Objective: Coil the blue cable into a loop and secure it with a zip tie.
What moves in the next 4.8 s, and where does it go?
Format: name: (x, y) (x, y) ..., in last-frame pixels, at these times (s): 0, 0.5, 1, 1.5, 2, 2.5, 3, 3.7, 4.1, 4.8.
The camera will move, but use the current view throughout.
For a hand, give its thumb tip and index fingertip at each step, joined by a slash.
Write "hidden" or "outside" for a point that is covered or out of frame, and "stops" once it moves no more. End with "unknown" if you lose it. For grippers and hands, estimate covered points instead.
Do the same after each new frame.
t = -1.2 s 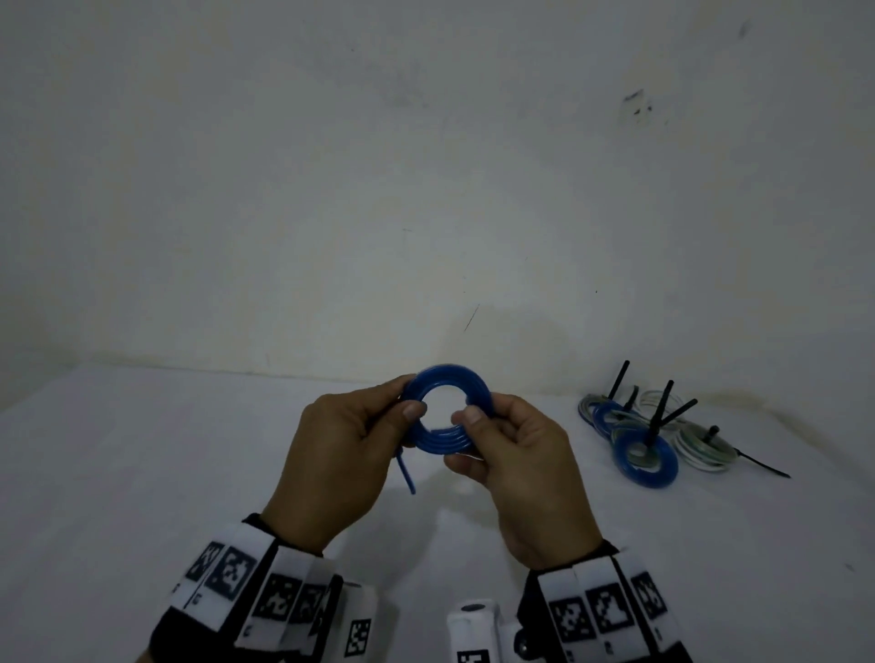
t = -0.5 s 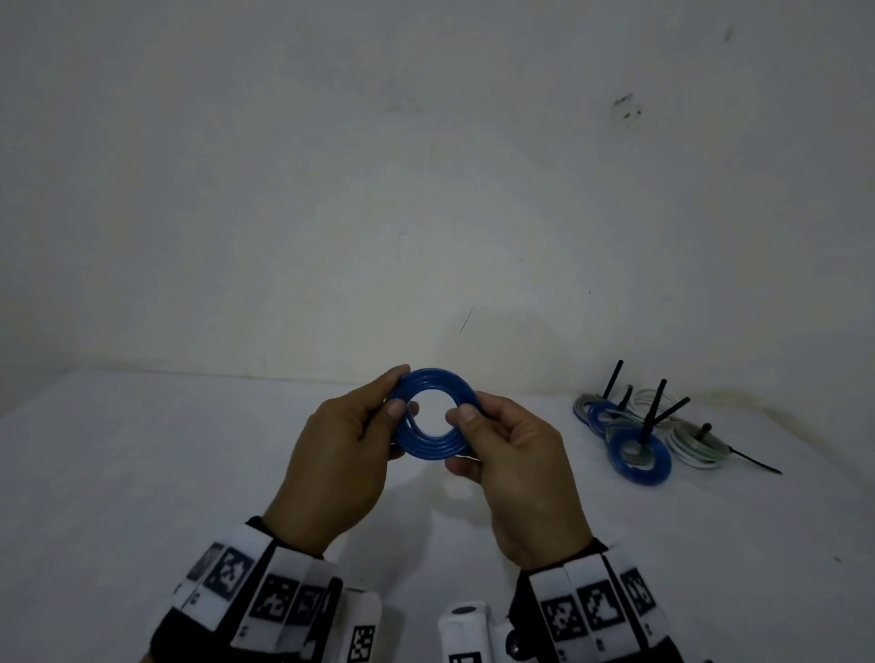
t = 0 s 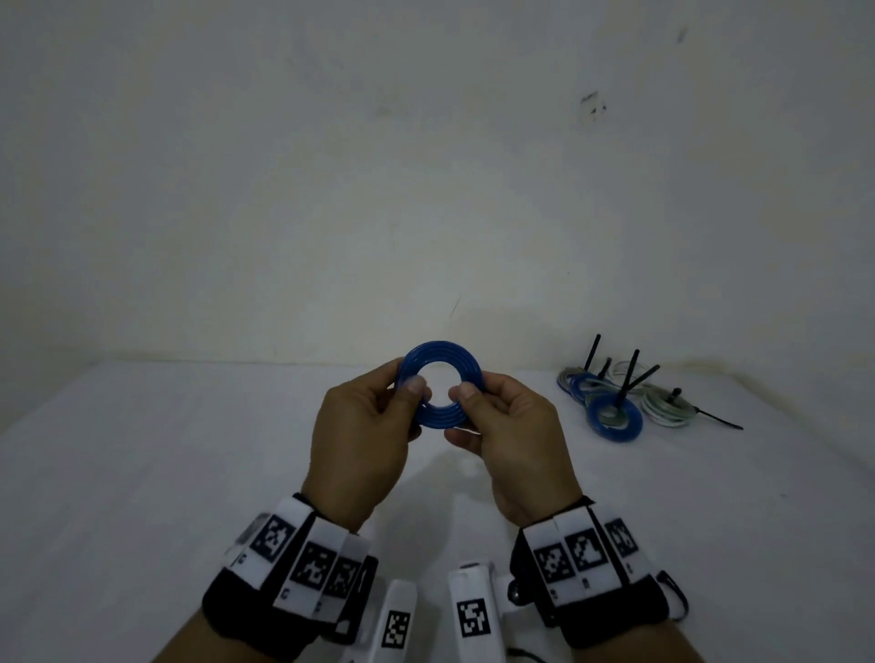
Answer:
coiled blue cable: (440, 384) (497, 481) (540, 534) (521, 540) (529, 539) (523, 534) (471, 474) (477, 498) (474, 526) (489, 547)
black zip tie: hidden (632, 621) (634, 608) (592, 481) (530, 541) (519, 531) (481, 485) (479, 494) (479, 486) (499, 465)
left hand: (418, 376)/(428, 363) (473, 456)/(488, 451) (516, 498)/(533, 498) (505, 498)/(525, 496) (515, 500)/(531, 502) (512, 486)/(527, 495) (454, 439)/(461, 454) (467, 457)/(477, 458) (481, 481)/(484, 486) (486, 493)/(502, 500)
right hand: (465, 384)/(460, 375) (606, 487)/(607, 503) (676, 566)/(678, 552) (586, 441)/(578, 438) (522, 458)/(519, 454) (527, 462)/(505, 469) (508, 496)/(488, 477) (491, 471)/(482, 484) (489, 465)/(483, 446) (493, 437)/(488, 426)

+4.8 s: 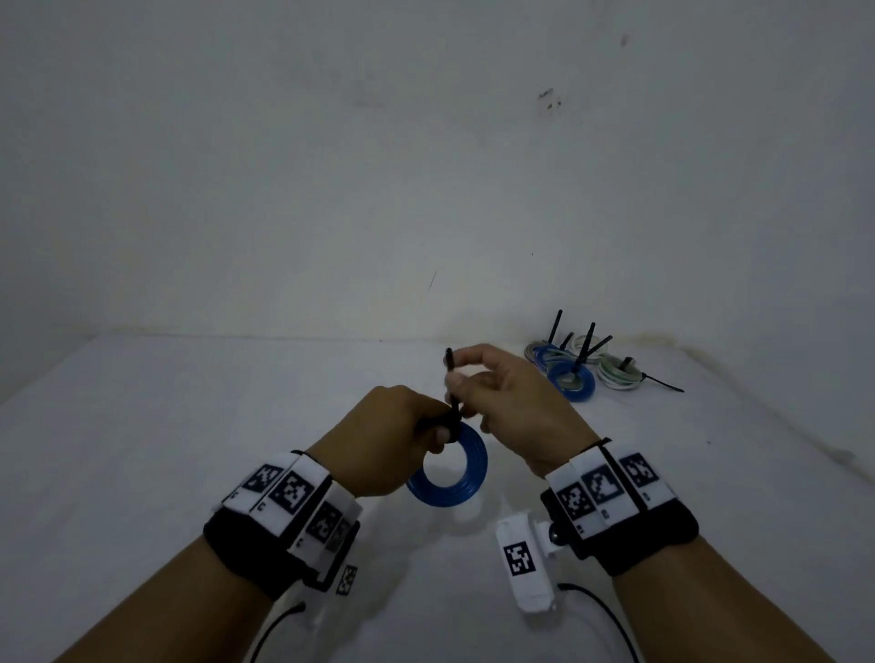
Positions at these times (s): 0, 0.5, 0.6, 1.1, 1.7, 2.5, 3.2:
coiled blue cable: (446, 463) (446, 452) (449, 450) (450, 454) (444, 466) (446, 419) (512, 393)
black zip tie: (453, 395) (464, 384) (468, 383) (470, 388) (451, 395) (458, 362) (519, 369)
left hand: (444, 421)/(458, 428) (447, 409)/(459, 402) (447, 407)/(464, 403) (441, 432)/(450, 398) (448, 421)/(462, 420) (431, 400)/(430, 415) (488, 376)/(469, 402)
right hand: (450, 375)/(446, 367) (455, 391)/(457, 386) (458, 390)/(459, 383) (461, 394)/(463, 393) (443, 399)/(449, 405) (462, 370)/(471, 356) (507, 417)/(512, 406)

